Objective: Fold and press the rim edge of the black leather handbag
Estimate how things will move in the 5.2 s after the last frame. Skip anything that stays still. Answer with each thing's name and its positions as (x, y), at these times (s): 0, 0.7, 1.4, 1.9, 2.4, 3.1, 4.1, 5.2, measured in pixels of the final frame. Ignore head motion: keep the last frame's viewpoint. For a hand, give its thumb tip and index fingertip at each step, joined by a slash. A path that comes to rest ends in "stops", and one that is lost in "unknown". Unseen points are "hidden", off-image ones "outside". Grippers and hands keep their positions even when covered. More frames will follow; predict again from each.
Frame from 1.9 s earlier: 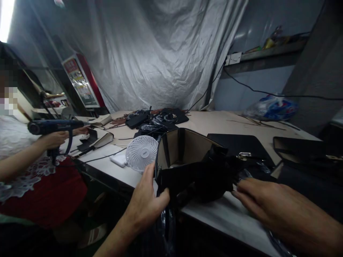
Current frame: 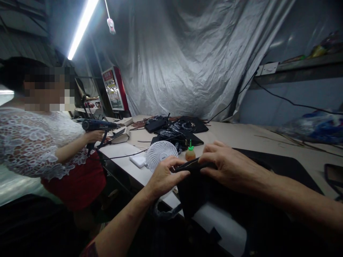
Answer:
black leather handbag: (225, 200) (227, 201) (229, 192) (228, 193) (228, 192) (229, 194) (232, 192) (231, 191)
left hand: (188, 173)/(189, 167) (188, 171)/(191, 167) (186, 165)/(184, 169) (187, 165)/(188, 168) (188, 165)/(188, 168) (202, 162)/(203, 162) (218, 153)/(213, 157) (220, 155)/(215, 158)
right hand: (202, 169)/(199, 169) (195, 163)/(199, 168) (209, 161)/(212, 166) (211, 156)/(215, 160) (211, 155)/(215, 160) (224, 155)/(226, 158) (233, 154)/(231, 158) (233, 153)/(233, 156)

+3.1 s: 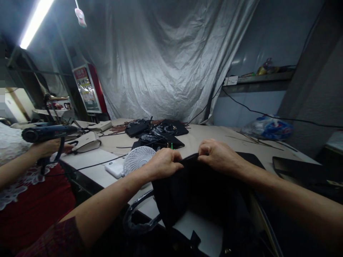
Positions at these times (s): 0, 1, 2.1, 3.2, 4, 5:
black leather handbag: (206, 196) (209, 193) (208, 193) (219, 188) (213, 194) (207, 191)
left hand: (182, 166)/(182, 166) (196, 156)/(192, 160) (198, 158)/(194, 161) (181, 155)/(180, 157) (195, 163)/(210, 150) (210, 156)/(208, 157)
right hand: (201, 157)/(203, 160) (208, 156)/(207, 160) (208, 155)/(209, 158) (220, 145)/(219, 149) (255, 210)/(242, 188) (257, 179)/(252, 182)

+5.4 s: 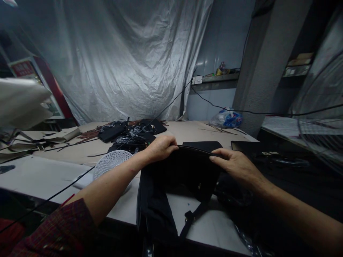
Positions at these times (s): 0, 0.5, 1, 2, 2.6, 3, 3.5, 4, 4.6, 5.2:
black leather handbag: (178, 182) (178, 181) (178, 180) (177, 179) (178, 179) (179, 179) (180, 181) (176, 184) (171, 185) (172, 180)
left hand: (177, 148)/(176, 149) (177, 148)/(174, 149) (177, 148)/(174, 149) (162, 152)/(170, 145) (167, 147)/(166, 149) (167, 146)/(166, 148) (168, 147)/(166, 148) (158, 167)/(157, 148) (155, 156)/(151, 152) (155, 156)/(152, 155)
right hand: (211, 157)/(209, 158) (208, 155)/(208, 157) (200, 153)/(199, 155) (186, 148)/(186, 151) (186, 149)/(186, 152) (187, 149)/(187, 153) (176, 147)/(177, 151) (172, 150)/(172, 153) stops

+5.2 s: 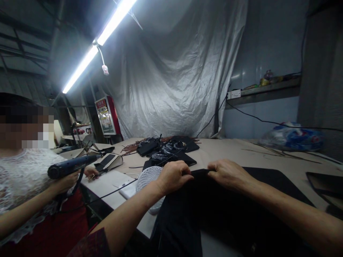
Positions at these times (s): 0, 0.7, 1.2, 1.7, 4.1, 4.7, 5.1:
black leather handbag: (214, 213) (214, 218) (217, 216) (218, 219) (209, 206) (223, 210) (219, 208)
left hand: (192, 179)/(189, 177) (191, 175)/(189, 176) (193, 176)/(190, 176) (194, 178)/(190, 171) (165, 186)/(166, 194) (187, 200)/(187, 198) (187, 201)/(192, 203)
right hand: (210, 174)/(212, 179) (209, 174)/(211, 180) (205, 174)/(204, 177) (201, 173)/(202, 176) unknown

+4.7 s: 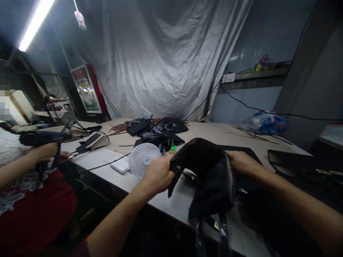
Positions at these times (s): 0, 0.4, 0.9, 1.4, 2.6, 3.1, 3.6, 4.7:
left hand: (176, 168)/(177, 167) (177, 170)/(180, 171) (180, 171)/(186, 165) (180, 162)/(184, 158) (182, 163)/(186, 160) (179, 161)/(182, 159) (180, 157)/(181, 159) (196, 152)/(193, 152)
right hand: (221, 160)/(220, 163) (216, 152)/(212, 152) (208, 155)/(204, 155) (212, 139)/(213, 143) (209, 145)/(211, 149) stops

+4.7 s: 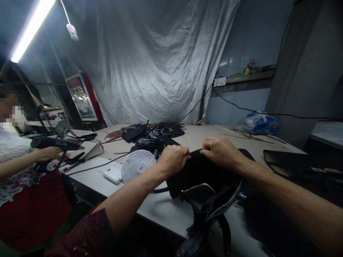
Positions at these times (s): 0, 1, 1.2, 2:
black leather handbag: (205, 182) (197, 180) stops
left hand: (190, 157)/(187, 156) (195, 153)/(192, 154) (195, 152)/(192, 153) (194, 153)/(196, 153)

